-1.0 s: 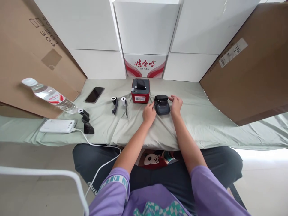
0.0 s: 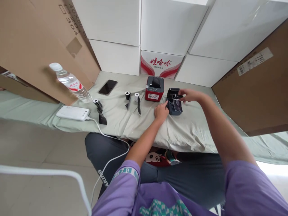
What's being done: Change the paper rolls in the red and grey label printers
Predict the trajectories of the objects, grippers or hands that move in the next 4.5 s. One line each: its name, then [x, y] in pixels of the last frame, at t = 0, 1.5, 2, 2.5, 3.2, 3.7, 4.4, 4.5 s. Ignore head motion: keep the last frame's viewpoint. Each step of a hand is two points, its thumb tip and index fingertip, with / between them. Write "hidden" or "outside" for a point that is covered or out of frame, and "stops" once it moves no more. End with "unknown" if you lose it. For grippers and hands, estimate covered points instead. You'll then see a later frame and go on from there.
black paper roll: [128, 97] [130, 94] [171, 100] [184, 103] [182, 106] [174, 100] stops
black paper roll: [176, 98] [115, 103] stops
right hand: [178, 102]/[178, 97] [131, 93]/[132, 93] [176, 97]/[171, 103] [189, 104]/[185, 105] [185, 106]/[185, 102] [176, 100]/[172, 97] stops

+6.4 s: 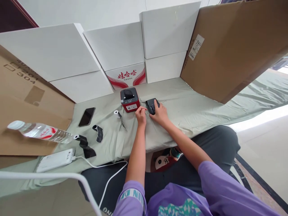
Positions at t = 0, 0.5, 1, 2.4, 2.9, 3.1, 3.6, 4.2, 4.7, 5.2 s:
grey label printer: [152, 106] [148, 106] [136, 111] stops
red label printer: [130, 100] [130, 100] [130, 100] [122, 99] [121, 102] [121, 108] [111, 115] stops
white paper roll with dark tail: hidden hidden hidden hidden [112, 103] [112, 103] [122, 108] [123, 112] [129, 109] [113, 108]
left hand: [144, 107]/[146, 111] [142, 107]/[143, 110] [143, 108]/[145, 112] [158, 149]/[157, 153] [159, 154]/[159, 157] [168, 165]/[167, 166] [168, 162]/[167, 166] [168, 162]/[168, 166] [166, 160]/[166, 163] [168, 162]/[168, 166]
right hand: [150, 114]/[155, 101] [146, 112]/[149, 99] [121, 118]/[117, 119] [124, 107]/[132, 94] [126, 107]/[129, 101] [129, 114]/[132, 107] [136, 103]/[136, 102] [135, 100]/[133, 101] [139, 106]/[134, 107] [124, 107]/[123, 106]

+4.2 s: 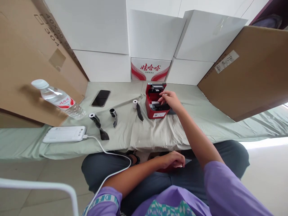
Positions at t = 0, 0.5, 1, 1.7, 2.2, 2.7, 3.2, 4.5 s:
white paper roll with dark tail: [135, 104] [135, 104] [135, 104] [135, 103] [134, 102] [157, 97] [162, 108] [159, 114]
white paper roll with dark tail: [156, 103] [155, 102] [154, 95] [129, 111] [127, 109] stops
left hand: [184, 163]/[183, 166] [183, 160]/[182, 164] [185, 163]/[183, 166] [185, 163]/[181, 166] [185, 165]/[184, 168] [185, 164]/[184, 167] [156, 116]/[154, 112] [157, 115]/[156, 109]
right hand: [162, 95]/[158, 95] [159, 102]/[154, 102] [154, 99]/[151, 97] [127, 110]/[124, 108] [136, 102]/[133, 100] [159, 99]/[157, 96] [165, 108]/[163, 106] [158, 114]/[156, 108]

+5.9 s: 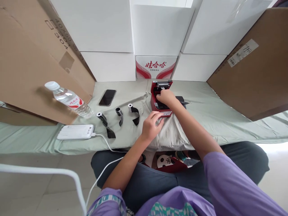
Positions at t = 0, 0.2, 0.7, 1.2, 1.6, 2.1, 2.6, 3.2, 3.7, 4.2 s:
left hand: [162, 118]/[164, 115] [163, 118]/[165, 116] [162, 119]/[165, 119] [161, 117]/[163, 117] [164, 116]/[167, 109] [161, 117]/[165, 116] [158, 114]/[161, 114] [158, 115]/[160, 115] [162, 114]/[153, 101] [157, 109]/[151, 99]
right hand: [158, 96]/[160, 96] [156, 97]/[160, 96] [164, 82]/[161, 82] [168, 98]/[162, 96] [169, 96]/[163, 94] [170, 95]/[164, 95] [170, 98]/[166, 94] [187, 110]/[194, 103] [176, 111]/[182, 105] [161, 110]/[166, 100]

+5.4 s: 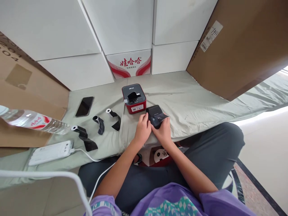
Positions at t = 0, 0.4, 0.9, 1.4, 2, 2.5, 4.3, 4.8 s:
black paper roll: hidden hidden hidden [155, 113] [159, 112] [158, 113] [104, 116] [104, 116]
black paper roll: [98, 121] [98, 121] [98, 121] [98, 121] [98, 121] [98, 121] [98, 121] [85, 119]
left hand: [148, 121]/[150, 113] [146, 124]/[150, 119] [147, 124]/[149, 117] [145, 126]/[150, 122] [147, 127]/[151, 122] [147, 126]/[151, 119] unknown
right hand: [152, 123]/[160, 115] [150, 124]/[160, 114] [152, 124]/[156, 114] [160, 119]/[160, 105] [163, 113]/[163, 103] [163, 110]/[161, 110] [99, 105]/[100, 106] [87, 119]/[88, 117]

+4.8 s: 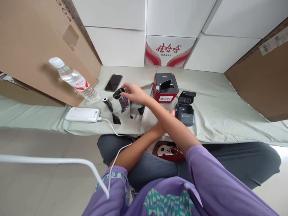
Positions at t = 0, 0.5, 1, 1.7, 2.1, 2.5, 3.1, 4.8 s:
grey label printer: [185, 112] [185, 112] [185, 112] [185, 112] [188, 113] [187, 113] [187, 114] [192, 106]
black paper roll: [119, 94] [189, 109] [186, 106] [186, 107] [186, 107] hidden hidden hidden
left hand: [175, 114]/[172, 118] [172, 120]/[176, 117] [170, 119]/[175, 115] [170, 119]/[175, 115] [170, 119]/[175, 117] [170, 119]/[175, 116] [172, 120]/[176, 108] [173, 119]/[175, 116]
right hand: [121, 94]/[121, 92] [193, 112]/[192, 108] [192, 110]/[192, 105] [193, 107]/[185, 109] [201, 99]/[196, 95] [191, 110]/[186, 102] [195, 111]/[194, 104] [154, 94]/[151, 93]

